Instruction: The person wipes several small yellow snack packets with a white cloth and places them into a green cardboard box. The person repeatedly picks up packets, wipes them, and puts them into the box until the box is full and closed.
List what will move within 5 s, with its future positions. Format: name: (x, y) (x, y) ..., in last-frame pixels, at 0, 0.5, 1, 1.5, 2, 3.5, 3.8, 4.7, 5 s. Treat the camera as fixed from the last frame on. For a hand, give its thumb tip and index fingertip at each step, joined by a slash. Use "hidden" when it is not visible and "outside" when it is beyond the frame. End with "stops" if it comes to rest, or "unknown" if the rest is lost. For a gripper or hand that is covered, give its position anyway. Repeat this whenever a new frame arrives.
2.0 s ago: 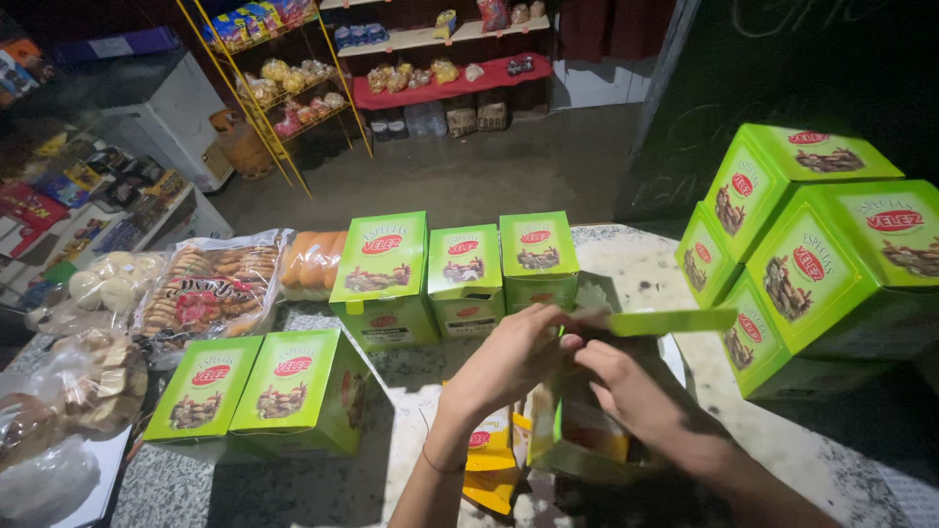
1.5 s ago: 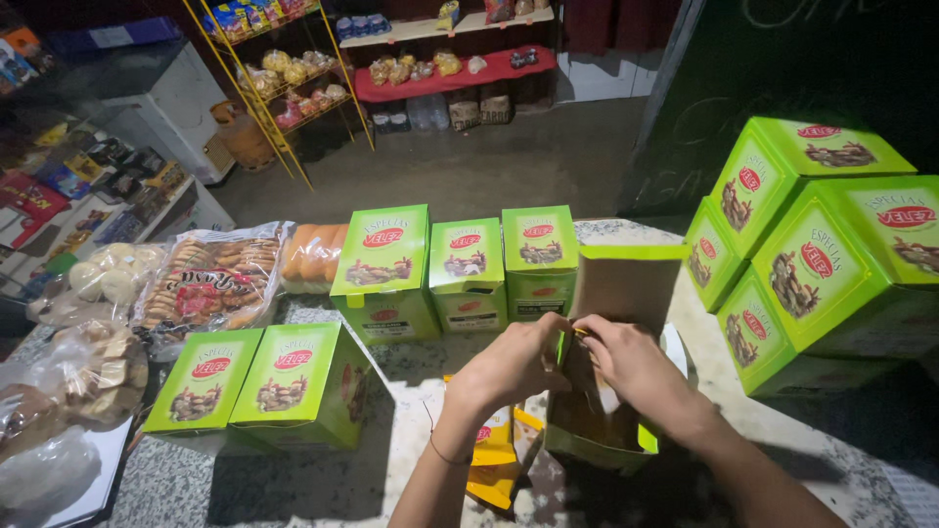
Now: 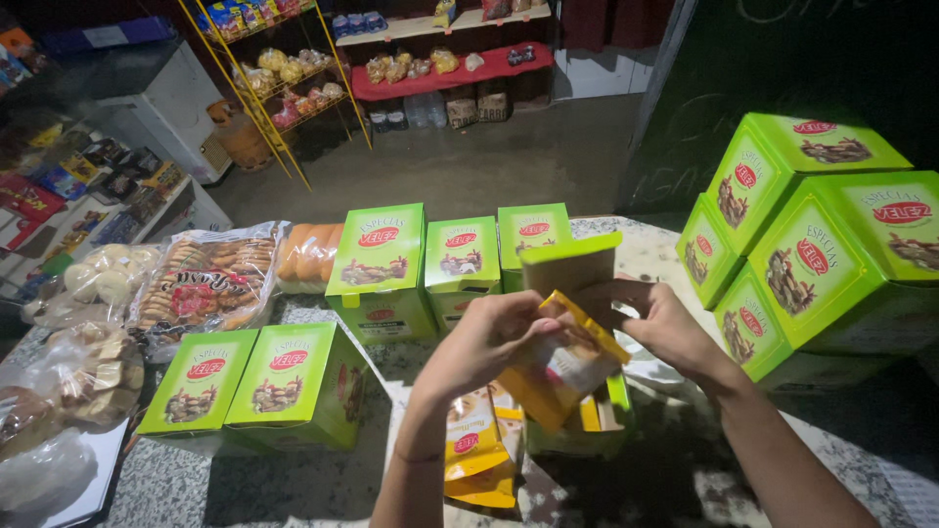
green cardboard box with flip lid: (578, 393) (597, 373) (597, 372) (602, 382) (617, 393) (625, 394) (629, 399) (647, 389) (647, 389)
yellow snack packet: (562, 361) (480, 387) (491, 393) (491, 393) (491, 393) (491, 393) (491, 393) hidden hidden
yellow snack packet: hidden (587, 398) (587, 398) (587, 398) hidden (629, 396) (621, 358) (493, 398) (489, 392)
left hand: (564, 335)/(564, 347) (482, 382)/(491, 358) (539, 350)/(555, 330) (560, 363)/(585, 314) (586, 386)/(613, 332) (577, 389)/(594, 336) (596, 368)/(600, 341) (481, 384)/(478, 348) (594, 407)/(601, 327)
right hand: (636, 349)/(609, 325) (636, 314)/(605, 290) (635, 319)/(603, 298) (592, 366)/(588, 362) (624, 409)/(627, 413) (632, 380)/(619, 366) (648, 353)/(634, 344) (704, 309)/(716, 303) (701, 283)/(703, 266)

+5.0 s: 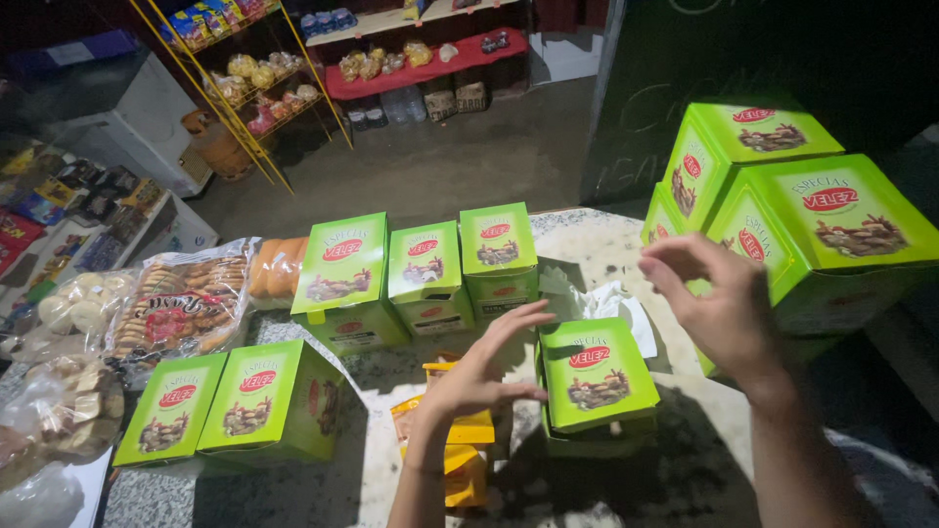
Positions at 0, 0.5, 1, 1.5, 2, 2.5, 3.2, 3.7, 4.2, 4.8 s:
green cardboard box with flip lid: (596, 390) (585, 391) (600, 395) (610, 388) (591, 383) (614, 393) (616, 391) (617, 396) (610, 415) (577, 380)
white cloth: (613, 308) (621, 300) (677, 307) (610, 383) (583, 399) hidden hidden (626, 442) (611, 396) (670, 366)
left hand: (549, 407)/(555, 327) (543, 335)/(545, 339) (542, 355)/(544, 361) (546, 349)/(550, 354) (534, 338)/(538, 343) (559, 363)/(571, 338) (557, 358)/(573, 332) (561, 374)/(580, 335) (554, 355)/(569, 339) (543, 353)/(542, 318)
right hand: (642, 280)/(644, 264) (599, 352)/(593, 325) (694, 385)/(698, 377) (598, 418)/(587, 400) (618, 437)/(614, 439) (613, 455)/(595, 417) (635, 430)/(634, 427) (611, 445)/(606, 422) (658, 418)/(629, 354) (695, 392)/(697, 350)

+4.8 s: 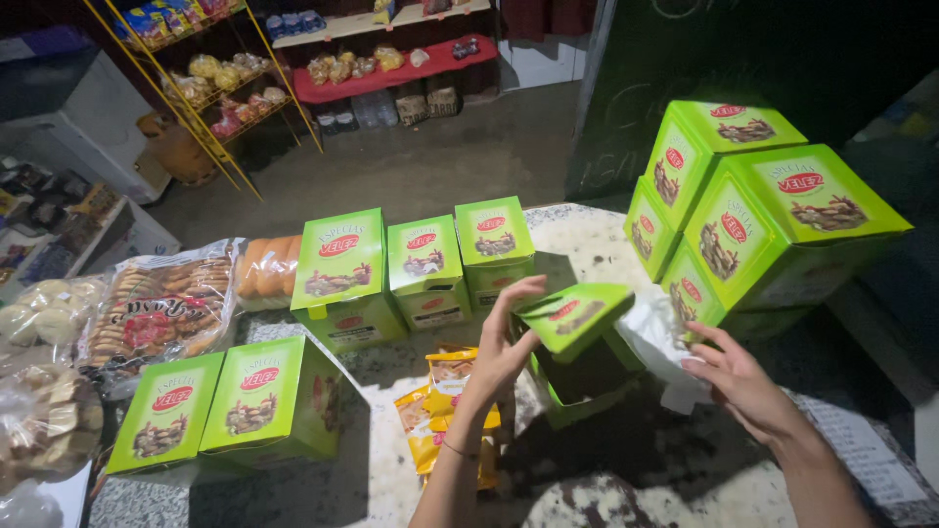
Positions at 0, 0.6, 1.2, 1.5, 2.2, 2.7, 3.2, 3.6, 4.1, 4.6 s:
white cloth: (663, 345) (567, 255) (520, 283) (518, 289) (518, 297) (543, 288) (581, 281) (571, 251) (652, 232) (639, 292)
left hand: (547, 336)/(545, 303) (553, 334)/(533, 323) (485, 325)/(491, 313) (483, 314)/(477, 279) (510, 311)/(503, 304) (532, 315)/(513, 313) (581, 295)/(558, 302) (593, 329)/(601, 268) (639, 397)/(609, 318) (612, 368)/(593, 351)
right hand: (685, 369)/(683, 331) (596, 299)/(597, 263) (569, 292)/(578, 282) (561, 327)/(571, 286) (567, 341)/(545, 280) (572, 307)/(571, 302) (597, 262)/(617, 266) (589, 279)/(594, 231) (666, 226)/(686, 193) (630, 280)/(616, 266)

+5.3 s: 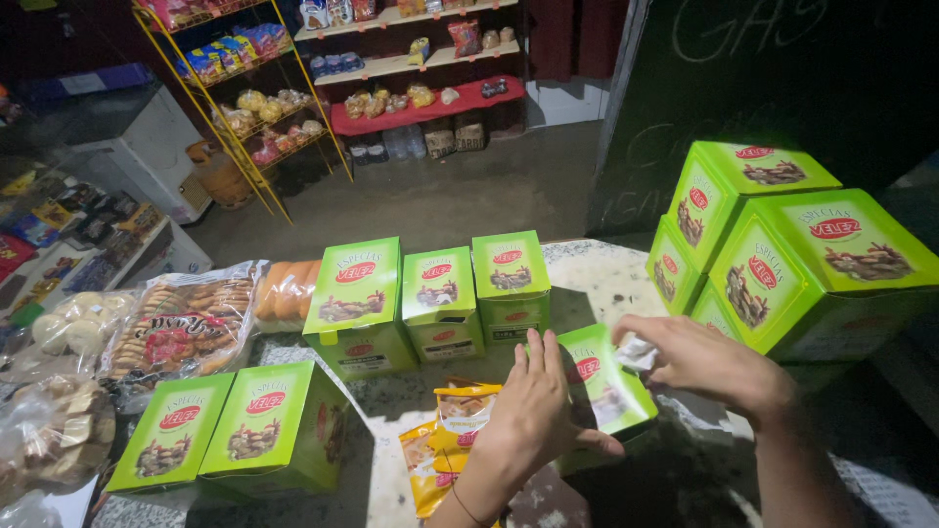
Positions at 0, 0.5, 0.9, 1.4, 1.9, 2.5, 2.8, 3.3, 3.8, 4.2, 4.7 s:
green cardboard box with flip lid: (599, 393) (599, 399) (597, 409) (596, 402) (593, 398) (587, 403) (567, 405) (580, 396) (587, 387) stops
white cloth: (657, 367) (663, 370) (674, 361) (655, 370) (640, 343) (641, 355) (674, 375) (687, 394) (680, 398) (685, 400) (672, 388)
left hand: (623, 466)/(550, 343) (582, 476)/(554, 334) (539, 372)/(547, 362) (545, 362)/(537, 330) (549, 325)/(527, 303) (547, 331)/(517, 302) (550, 356)/(532, 302) (535, 354)/(540, 345) (546, 327)/(551, 310) (536, 319)/(534, 304) (545, 315)/(534, 273)
right hand: (657, 392)/(622, 363) (631, 363)/(610, 361) (671, 342)/(625, 299) (646, 343)/(622, 332) (605, 311)/(600, 317) (599, 326)/(599, 321) (676, 351)/(639, 316) (683, 367)/(633, 338) (634, 373)/(651, 364) (621, 359)/(623, 346) (621, 345)/(608, 317)

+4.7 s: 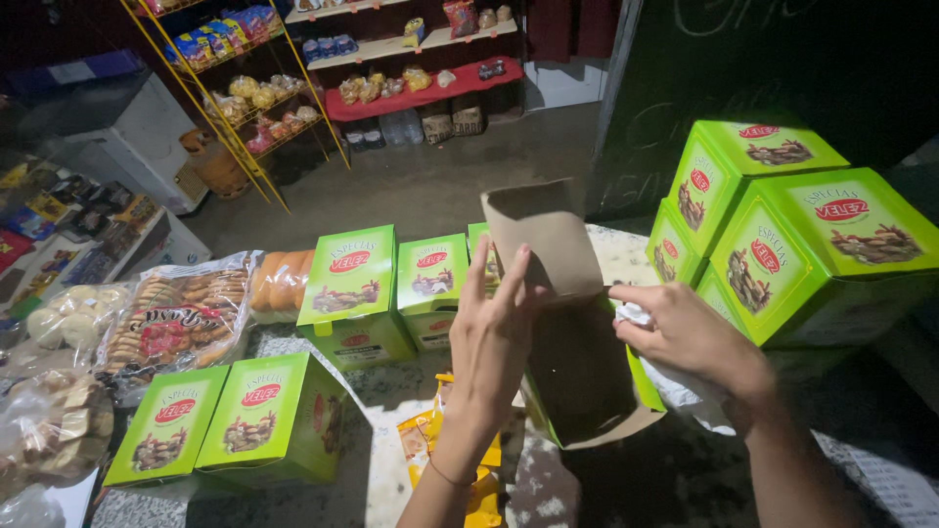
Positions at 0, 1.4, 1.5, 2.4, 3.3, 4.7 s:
green cardboard box with flip lid: (584, 370) (599, 382) (600, 381) (603, 406) (578, 430) (578, 430)
white cloth: (669, 374) (674, 391) (674, 393) (669, 387) (661, 292) (531, 361)
yellow snack packet: (458, 418) (458, 418) (458, 418) (458, 418) (482, 415) (461, 297)
left hand: (539, 302)/(527, 260) (565, 319)/(577, 298) (561, 319)/(577, 305) (582, 352)/(579, 322) (447, 389)/(455, 396) (430, 284)/(484, 251)
right hand: (617, 332)/(604, 303) (615, 345)/(597, 304) (617, 355)/(599, 318) (601, 372)/(605, 343) (642, 302)/(648, 262) (558, 412)/(534, 372)

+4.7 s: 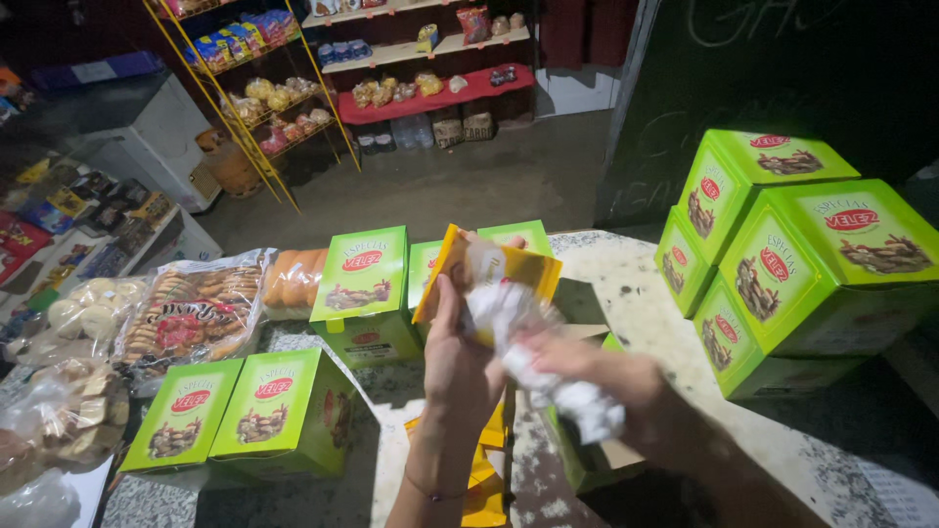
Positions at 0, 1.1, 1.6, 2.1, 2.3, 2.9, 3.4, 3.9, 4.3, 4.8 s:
white cloth: (543, 359) (587, 329) (556, 363) (525, 391) (535, 377) (562, 338) (576, 357) (563, 376) (566, 381) (572, 365)
yellow snack packet: (489, 286) (476, 296) (483, 296) (482, 291) (482, 289) (479, 287) (509, 284) stops
left hand: (446, 281)/(499, 251) (436, 288)/(475, 261) (452, 286)/(483, 263) (444, 285)/(479, 262) (447, 285)/(491, 260) (492, 290)/(520, 275) (511, 298)/(558, 274) (508, 295)/(551, 261) stops
right hand: (568, 410)/(546, 371) (632, 391)/(667, 379) (559, 392)/(540, 381) (526, 410)/(514, 399) (530, 395)/(520, 384) (550, 413)/(543, 335) (560, 370)/(557, 345) (564, 374)/(551, 358) (562, 378)/(549, 362) (563, 372)/(550, 348)

